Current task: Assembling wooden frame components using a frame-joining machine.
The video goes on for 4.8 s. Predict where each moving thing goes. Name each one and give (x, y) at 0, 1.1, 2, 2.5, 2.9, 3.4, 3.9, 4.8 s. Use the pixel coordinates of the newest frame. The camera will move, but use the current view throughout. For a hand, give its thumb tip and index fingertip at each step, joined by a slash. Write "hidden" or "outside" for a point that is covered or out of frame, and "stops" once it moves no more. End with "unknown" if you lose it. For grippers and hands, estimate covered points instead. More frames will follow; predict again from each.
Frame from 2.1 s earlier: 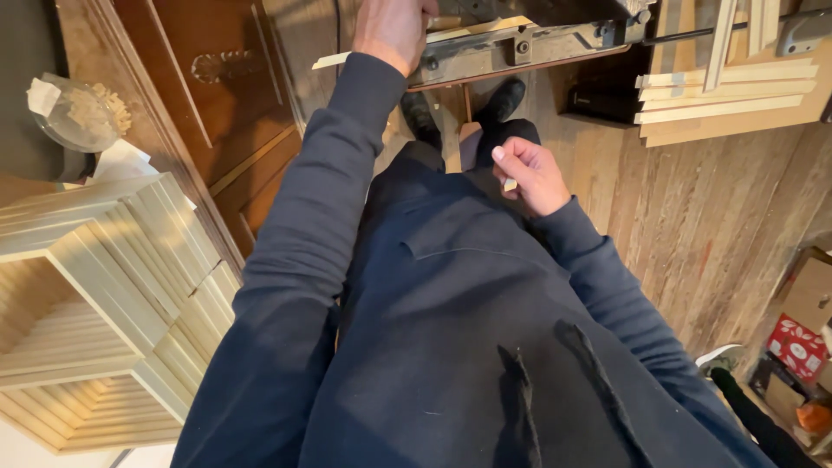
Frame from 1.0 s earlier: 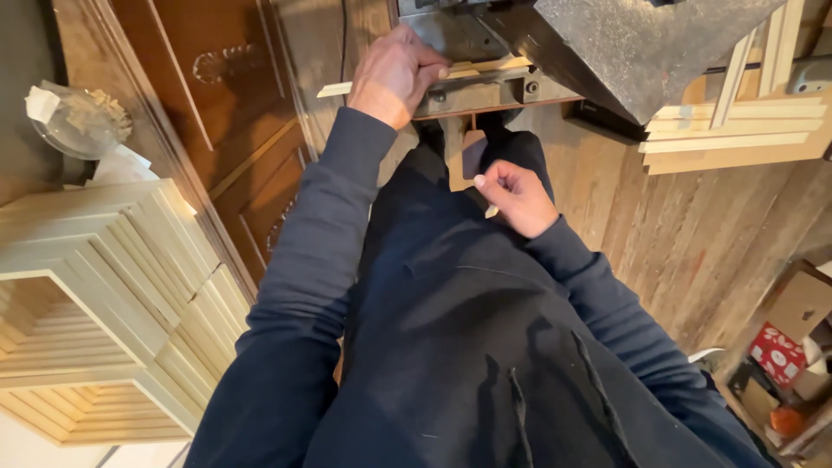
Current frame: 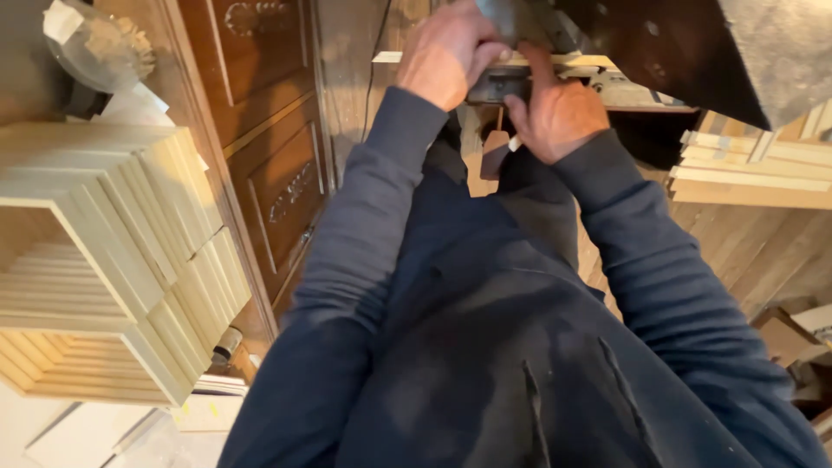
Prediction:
long mitered wooden strip: (501, 58) (437, 77) (416, 86) (431, 77) (430, 80) (426, 78) (427, 79) (453, 63)
small wooden offcut: (516, 142) (494, 157) (464, 159) (491, 149) (494, 151) (490, 147) (491, 149) (478, 128)
left hand: (497, 46)/(490, 41) (366, 75)/(365, 64) (347, 84)/(350, 75) (360, 73)/(360, 63) (365, 80)/(363, 73) (358, 79)/(361, 68) (361, 77)/(362, 68) (479, 42)/(470, 36)
right hand: (506, 101)/(528, 41) (482, 116)/(494, 75) (464, 113)/(456, 94) (490, 101)/(489, 86) (493, 103)/(492, 86) (489, 101)/(486, 85) (490, 100)/(487, 80) (484, 72)/(488, 60)

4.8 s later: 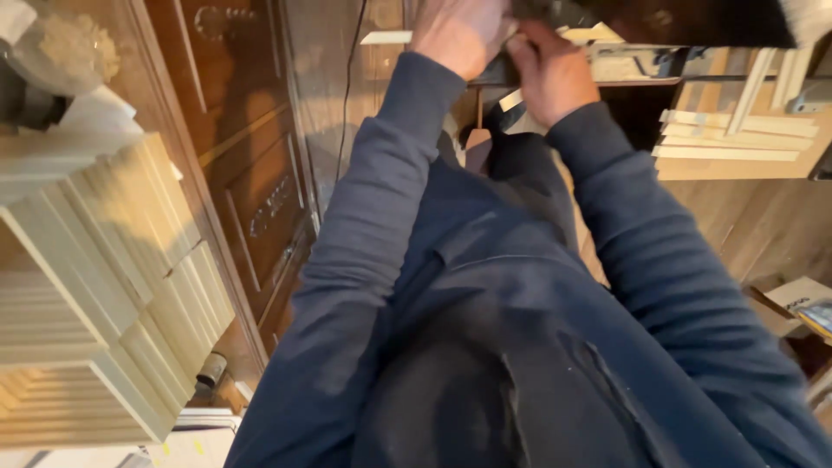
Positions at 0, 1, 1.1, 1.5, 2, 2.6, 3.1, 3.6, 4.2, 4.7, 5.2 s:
long mitered wooden strip: (484, 35) (503, 12) (503, 13) (503, 14) (498, 15) (503, 16) (511, 14) (518, 13) (514, 20) stops
small wooden offcut: (511, 100) hidden hidden hidden hidden (699, 67) (695, 63) (690, 64) (686, 69) (704, 70) hidden
left hand: (510, 11)/(500, 6) (521, 7)/(516, 2) (520, 7)/(517, 2) (525, 6)/outside (516, 9)/(517, 3) (533, 12)/(529, 3) (544, 10)/(537, 2) (549, 8)/outside stops
right hand: (516, 41)/(519, 29) (711, 56)/(701, 49) (716, 47)/(705, 33) (728, 40)/(714, 23) (714, 45)/(703, 35) (709, 34)/(701, 30) (721, 26)/(707, 31) (717, 25)/(697, 25) (708, 31)/(694, 31) (745, 52)/(709, 71) (705, 13)/outside

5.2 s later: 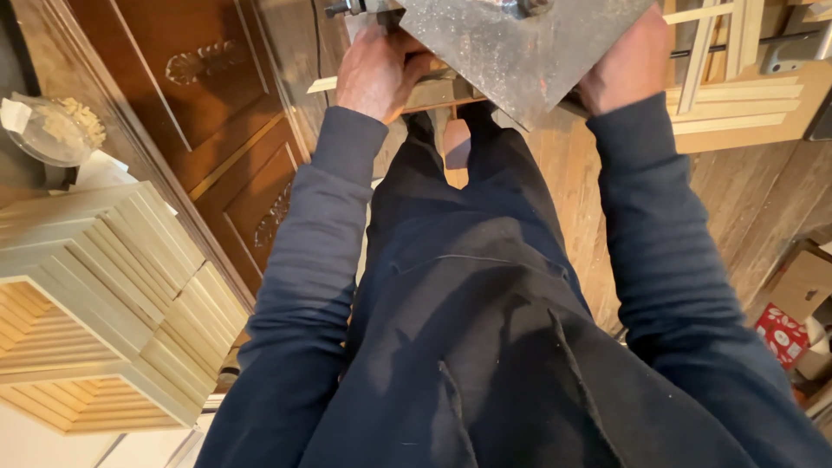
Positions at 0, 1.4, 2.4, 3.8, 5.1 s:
right hand: (583, 34)/(584, 11) (534, 71)/(543, 40) (549, 78)/(552, 61) (556, 56)/(548, 38) (547, 61)/(548, 45)

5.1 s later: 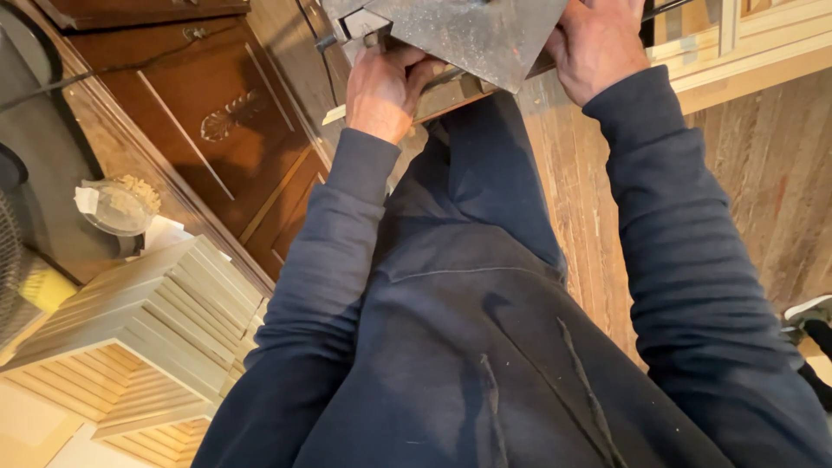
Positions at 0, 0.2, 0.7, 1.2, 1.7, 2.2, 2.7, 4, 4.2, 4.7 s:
long mitered wooden strip: (416, 82) (417, 79) (416, 87) (419, 87) (419, 87) (417, 85) (414, 87) (402, 91) (400, 89) (397, 83)
left hand: (438, 63)/(435, 56) (436, 62)/(435, 56) (429, 65)/(427, 54) (429, 68)/(423, 54) (429, 69)/(422, 58) (428, 67)/(425, 54) (429, 67)/(427, 52) (432, 71)/(412, 66) (431, 70)/(410, 64) (432, 67)/(409, 57)
right hand: (556, 40)/(554, 23) (558, 40)/(554, 24) (548, 38)/(545, 20) (549, 32)/(549, 23) (549, 31)/(548, 25) (550, 32)/(548, 29) (551, 36)/(547, 27) (561, 41)/(563, 26) (581, 49)/(580, 28) (567, 38)/(565, 25)

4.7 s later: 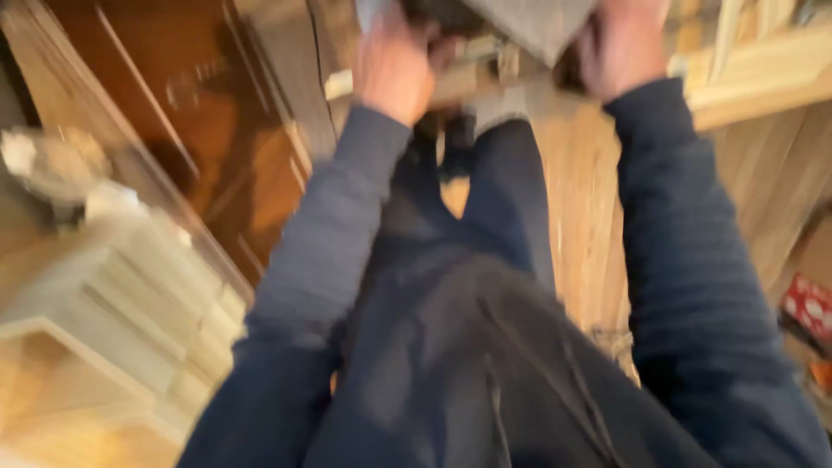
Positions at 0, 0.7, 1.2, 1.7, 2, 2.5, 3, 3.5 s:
long mitered wooden strip: (419, 60) (427, 67) (435, 77) (430, 87) (432, 80) (423, 72) stops
pale wooden frame strip: hidden hidden outside outside outside (566, 160) hidden hidden
left hand: (459, 46)/(434, 34) (457, 51)/(443, 41) (454, 61)/(445, 52) (435, 77)/(425, 43) (444, 72)/(431, 50) (444, 59)/(433, 49) stops
right hand: (591, 37)/(590, 24) (579, 58)/(573, 30) (570, 46)/(567, 18) (587, 30)/(584, 9) (611, 40)/(615, 16) (496, 159)/(534, 160) (484, 101)/(485, 64) (478, 93)/(505, 72)

